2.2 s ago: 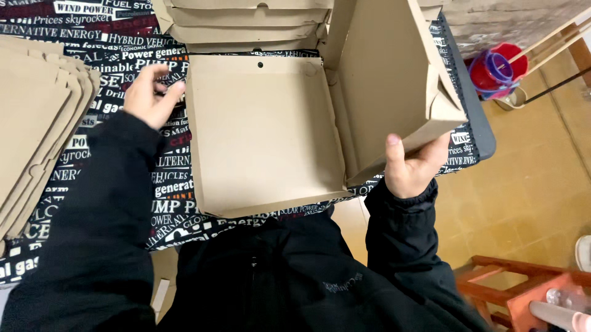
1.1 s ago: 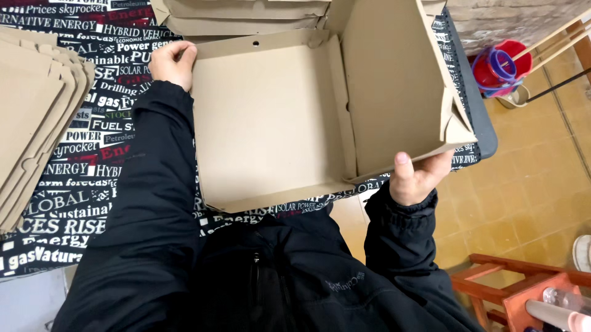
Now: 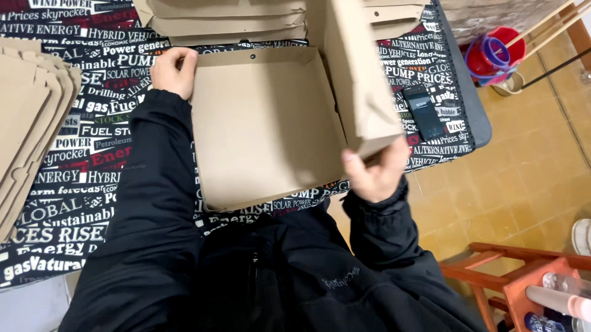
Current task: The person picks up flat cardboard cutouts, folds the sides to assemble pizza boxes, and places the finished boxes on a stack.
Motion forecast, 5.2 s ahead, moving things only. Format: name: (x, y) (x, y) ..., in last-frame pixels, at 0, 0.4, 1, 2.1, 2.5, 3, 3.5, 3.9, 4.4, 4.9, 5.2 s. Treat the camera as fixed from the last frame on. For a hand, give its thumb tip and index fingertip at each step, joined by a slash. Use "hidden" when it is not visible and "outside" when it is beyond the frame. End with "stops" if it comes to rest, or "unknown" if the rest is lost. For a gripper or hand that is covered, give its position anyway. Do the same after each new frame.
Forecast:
brown cardboard pizza box: (295, 115) (238, 109) (242, 126) (257, 119) (260, 117) (261, 122) (261, 128) (278, 128) (295, 126) (292, 122) (295, 128)
left hand: (192, 53)/(196, 56) (164, 97)/(154, 79) (214, 210)/(196, 192) (197, 48)/(171, 68) (198, 39)/(181, 56) (190, 42)/(182, 51) (185, 37)/(183, 61) (236, 190)/(216, 137) (264, 202)/(256, 162) (259, 203)/(249, 161) (256, 197)/(248, 176)
right hand: (349, 150)/(381, 115) (253, 181)/(244, 140) (230, 212)/(202, 186) (333, 156)/(343, 136) (335, 157)/(343, 136) (333, 156)/(344, 133) (291, 195)/(301, 150) (319, 189)/(327, 149) (363, 161)/(368, 155) (357, 160)/(366, 147) (366, 156)/(370, 138)

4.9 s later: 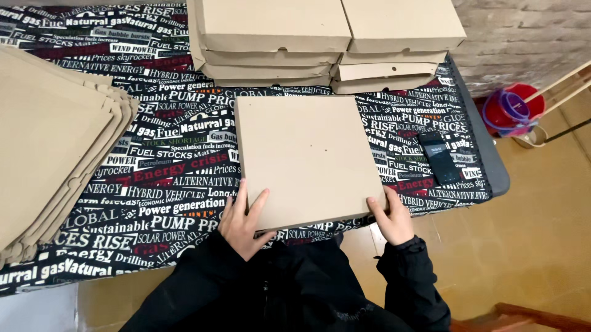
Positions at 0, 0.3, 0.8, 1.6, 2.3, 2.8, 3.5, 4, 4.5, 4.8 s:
brown cardboard pizza box: (309, 160) (311, 165) (367, 117) (411, 18) outside outside (399, 16) stops
brown cardboard box cutout: (39, 138) (39, 138) (39, 138) (39, 138) (39, 138) (39, 138) (39, 138) (39, 138) outside (51, 195)
left hand: (272, 232)/(267, 192) (270, 226)/(265, 205) (292, 195)/(293, 180) (368, 38)/(368, 20) (363, 43)/(350, 28) (361, 40)/(360, 25) (358, 41)/(358, 20) (167, 122)/(167, 109) (23, 171)/(26, 174) (149, 221)/(153, 224)
right hand: (368, 199)/(377, 187) (377, 196)/(382, 179) (445, 189)/(455, 159) (432, 108)/(458, 94) (377, 45)/(407, 14) (374, 44)/(406, 12) (378, 31)/(402, 8) (380, 59)/(397, 33) (360, 164)/(361, 147) (315, 201)/(314, 178)

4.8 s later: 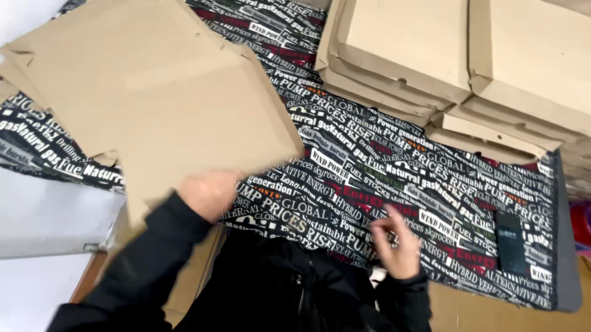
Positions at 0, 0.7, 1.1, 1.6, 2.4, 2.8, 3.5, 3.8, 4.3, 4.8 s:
brown cardboard box cutout: (194, 129) (315, 179) (319, 178) (329, 177) (332, 184) (331, 180) (355, 170) (367, 166) stops
left hand: (233, 179)/(235, 184) (239, 268)/(257, 234) (244, 249)/(242, 241) (270, 243)/(267, 240) (249, 228)/(254, 225) (257, 226)/(262, 224) (296, 212)/(289, 210) (311, 209)/(301, 209) (318, 211)/(315, 190) (154, 127)/(133, 116)
right hand: (376, 228)/(386, 206) (371, 246)/(370, 241) (365, 249)/(365, 245) (360, 250)/(360, 247) (422, 156)/(416, 149) (412, 151)/(406, 144) (423, 134)/(426, 134) (429, 152)/(429, 145) (436, 166)/(446, 153) (396, 231)/(400, 215)

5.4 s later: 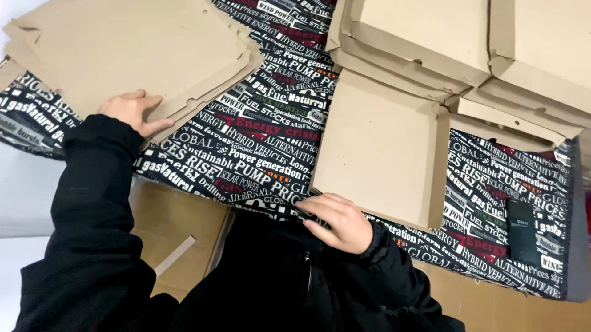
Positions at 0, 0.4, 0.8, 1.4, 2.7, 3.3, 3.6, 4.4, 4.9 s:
brown cardboard box cutout: (134, 51) (136, 54) (166, 123) (177, 106) (198, 96) (256, 117) (269, 109) (265, 108) (260, 107)
left hand: (172, 121)/(160, 101) (151, 114)/(158, 105) (110, 163)/(121, 168) (220, 210)/(210, 193) (223, 184)/(212, 180) (222, 211)/(218, 209) (233, 219)/(229, 218) stops
right hand: (305, 221)/(298, 204) (270, 214)/(260, 194) (263, 193)/(260, 153) (230, 183)/(239, 171) (233, 183)/(235, 172) (336, 133)/(344, 119) (363, 151)/(382, 136) (361, 146)/(379, 121) (354, 146)/(374, 116)

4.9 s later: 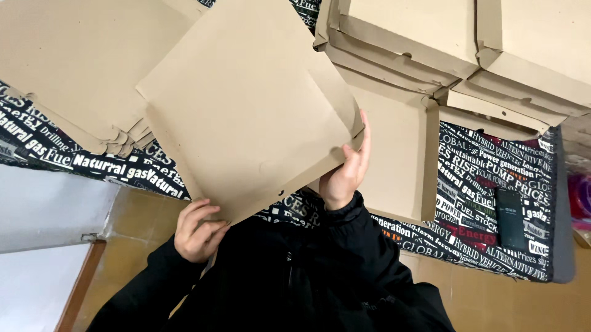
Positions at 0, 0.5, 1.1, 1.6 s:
brown cardboard box cutout: (249, 111) (239, 114) (238, 114) (240, 108)
left hand: (229, 222)/(225, 221) (227, 220)/(223, 221) (219, 217)/(212, 216) (173, 192)/(170, 192)
right hand: (346, 145)/(365, 113) (340, 135)/(341, 113) (346, 130)/(334, 112) (328, 144)/(333, 123)

